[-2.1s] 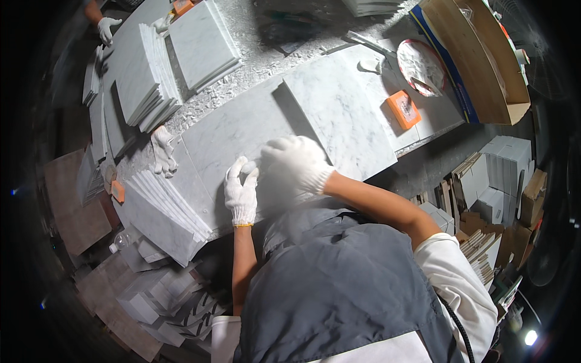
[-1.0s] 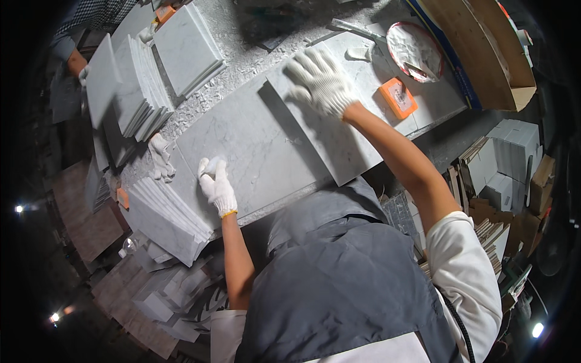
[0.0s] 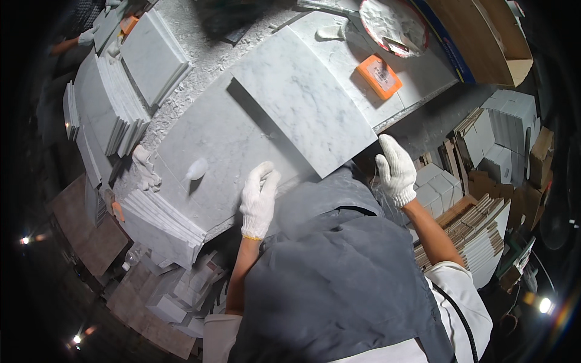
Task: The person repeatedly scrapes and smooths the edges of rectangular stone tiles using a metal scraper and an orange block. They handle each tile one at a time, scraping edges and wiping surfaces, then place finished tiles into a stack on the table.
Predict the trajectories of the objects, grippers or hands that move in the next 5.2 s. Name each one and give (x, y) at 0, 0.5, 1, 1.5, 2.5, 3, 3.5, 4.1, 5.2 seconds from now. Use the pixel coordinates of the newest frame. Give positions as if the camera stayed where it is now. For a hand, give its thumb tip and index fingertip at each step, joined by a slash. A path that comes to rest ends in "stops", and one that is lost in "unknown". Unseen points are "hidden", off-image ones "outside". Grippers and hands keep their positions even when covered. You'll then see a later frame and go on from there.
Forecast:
white marble tile: (304, 100) (306, 101) (302, 106) (303, 114) (202, 64) (190, 13) (186, 16) (96, 99) (94, 99)
left hand: (276, 176)/(267, 165) (307, 162)/(301, 160) (301, 154)/(296, 160) (295, 146)/(303, 142) (217, 119)/(219, 122) (238, 153)/(217, 135) (248, 145)/(233, 125) (229, 159)/(228, 142) (298, 186)/(288, 161)
right hand: (379, 156)/(382, 138) (374, 150)/(376, 132) (364, 166)/(362, 150) (365, 139)/(356, 133) (244, 65)/(249, 73) (212, 8)/(218, 12) (212, 6)/(217, 11) (106, 81)/(113, 88) (317, 165)/(300, 147)

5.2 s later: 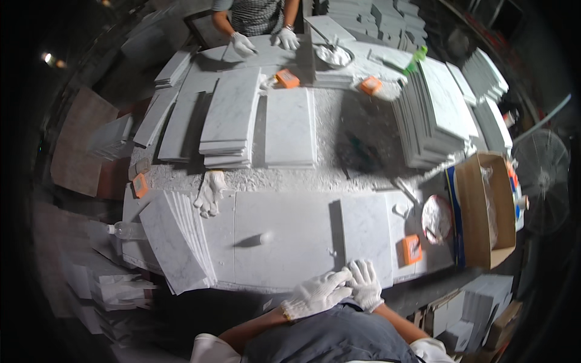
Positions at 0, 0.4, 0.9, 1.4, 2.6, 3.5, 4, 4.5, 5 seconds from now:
small white cloth scrap: (400, 211) (400, 211) (400, 211) (400, 211) (400, 211) (400, 211) (400, 211) (398, 207) (402, 237)
left hand: (349, 291)/(349, 274) (357, 317)/(358, 299) (363, 283)/(372, 266) (362, 306)/(383, 287) (383, 228)/(382, 198) (358, 300)/(356, 299) (351, 289)/(350, 286) (348, 289)/(348, 283) (344, 287)/(345, 283)
right hand: (346, 286)/(344, 269) (340, 221)/(349, 199) (376, 304)/(382, 292) (394, 305)/(396, 298) (397, 303)/(393, 299) (355, 254)/(369, 232) (400, 213)/(403, 205) (400, 209)/(404, 203) (400, 247)/(402, 235)

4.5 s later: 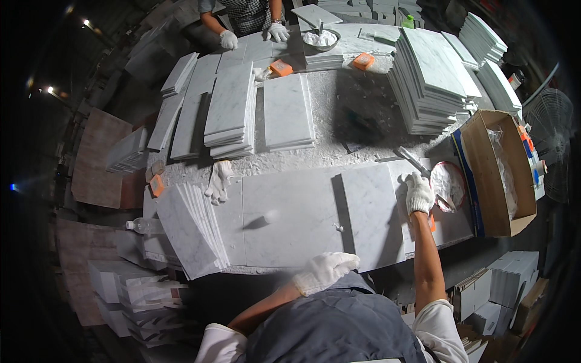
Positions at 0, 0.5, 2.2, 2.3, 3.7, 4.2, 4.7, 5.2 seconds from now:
small white cloth scrap: (407, 179) (411, 207) (378, 209) (373, 211) (385, 184) (374, 206) (404, 270) (432, 256)
left hand: (354, 263)/(355, 258) (350, 261)/(351, 258) (354, 277)/(351, 272) (354, 276)/(350, 272) (348, 275)/(348, 267) (353, 275)/(351, 270) (380, 213)/(382, 189) (366, 284)/(370, 281)
right hand: (410, 181)/(413, 174) (411, 219)/(411, 205) (384, 219)/(384, 210) (378, 222)/(376, 213) (391, 200)/(384, 190) (379, 220)/(373, 213) (409, 281)/(410, 272) (431, 268)/(435, 261)

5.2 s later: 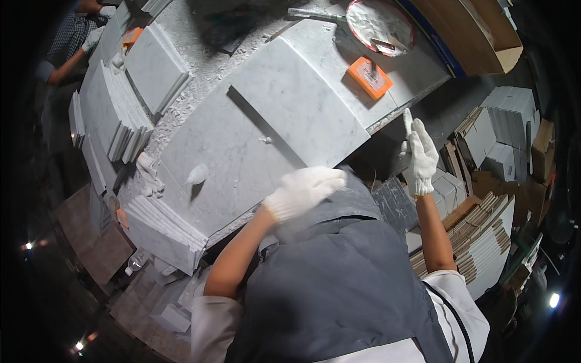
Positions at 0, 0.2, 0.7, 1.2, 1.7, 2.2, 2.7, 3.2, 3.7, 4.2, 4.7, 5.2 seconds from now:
white marble tile: (300, 104) (300, 104) (300, 104) (300, 104) (300, 104) (300, 104) (297, 107) (292, 114) (255, 111) (124, 134) (93, 129) (97, 110)
small white cloth scrap: (408, 118) (379, 125) (310, 107) (321, 125) (323, 39) stops
left hand: (333, 191)/(339, 183) (313, 197)/(316, 189) (340, 194)/(336, 192) (336, 199)/(335, 193) (321, 185)/(328, 176) (311, 160)/(307, 159) (312, 152)/(307, 158) (286, 149)/(288, 157) (255, 148)/(257, 149) (141, 176)/(150, 169) (95, 152)/(104, 146) (96, 130)/(107, 130)
right hand: (412, 133)/(415, 122) (388, 138)/(386, 125) (323, 118)/(316, 117) (337, 133)/(324, 127) (331, 57)/(318, 46) (322, 78)/(321, 51) (339, 119)/(346, 104) (342, 126)/(341, 118) (295, 121)/(294, 129) (177, 120)/(177, 118) (315, 104)/(315, 89) (320, 108)/(316, 96)

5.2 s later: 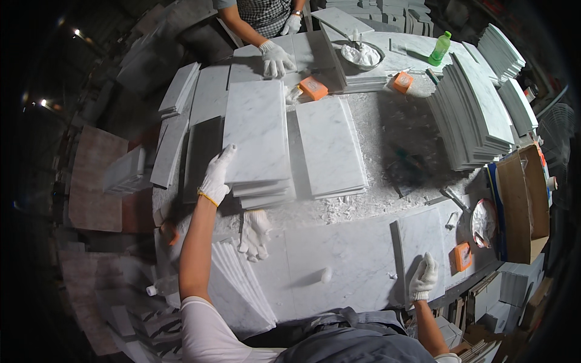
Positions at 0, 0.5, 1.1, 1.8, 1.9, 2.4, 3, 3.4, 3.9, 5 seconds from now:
left hand: (233, 145)/(233, 150) (212, 129)/(206, 138) (315, 181)/(318, 157) (297, 112)/(289, 93) (325, 143)/(325, 122) (375, 309)/(379, 295) (416, 291)/(426, 274) (428, 287)/(434, 264) (394, 279)/(389, 267) (393, 307)/(391, 302)
right hand: (424, 263)/(428, 254) (424, 261)/(428, 253) (422, 262)/(424, 254) (424, 265)/(426, 256) (425, 265)/(427, 256) (420, 261)/(423, 254) (451, 301)/(454, 293) (448, 305)/(450, 297) (444, 295)/(444, 287) (433, 298)/(439, 286)

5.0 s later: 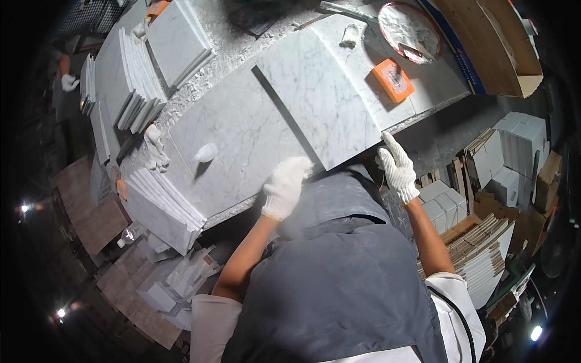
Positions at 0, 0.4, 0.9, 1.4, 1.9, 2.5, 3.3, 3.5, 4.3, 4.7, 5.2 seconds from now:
white marble tile: (318, 98) (318, 98) (319, 98) (317, 102) (295, 98) (163, 115) (116, 73) (119, 72) (115, 75) stops
left hand: (308, 171)/(309, 165) (314, 161)/(312, 153) (319, 155)/(316, 155) (301, 130)/(301, 137) (291, 141)/(287, 145) (156, 164)/(167, 157) (107, 94)/(117, 93) (113, 92)/(121, 95) (86, 105)/(89, 113) (303, 139)/(300, 107) (331, 79)/(321, 51)
right hand: (381, 151)/(386, 133) (387, 149)/(388, 135) (376, 148)/(378, 134) (382, 142)/(375, 139) (330, 129)/(333, 135) (221, 158)/(228, 160) (326, 107)/(324, 89) (327, 107)/(324, 90) (308, 105)/(309, 87) (333, 154)/(331, 134) (401, 180)/(400, 172)

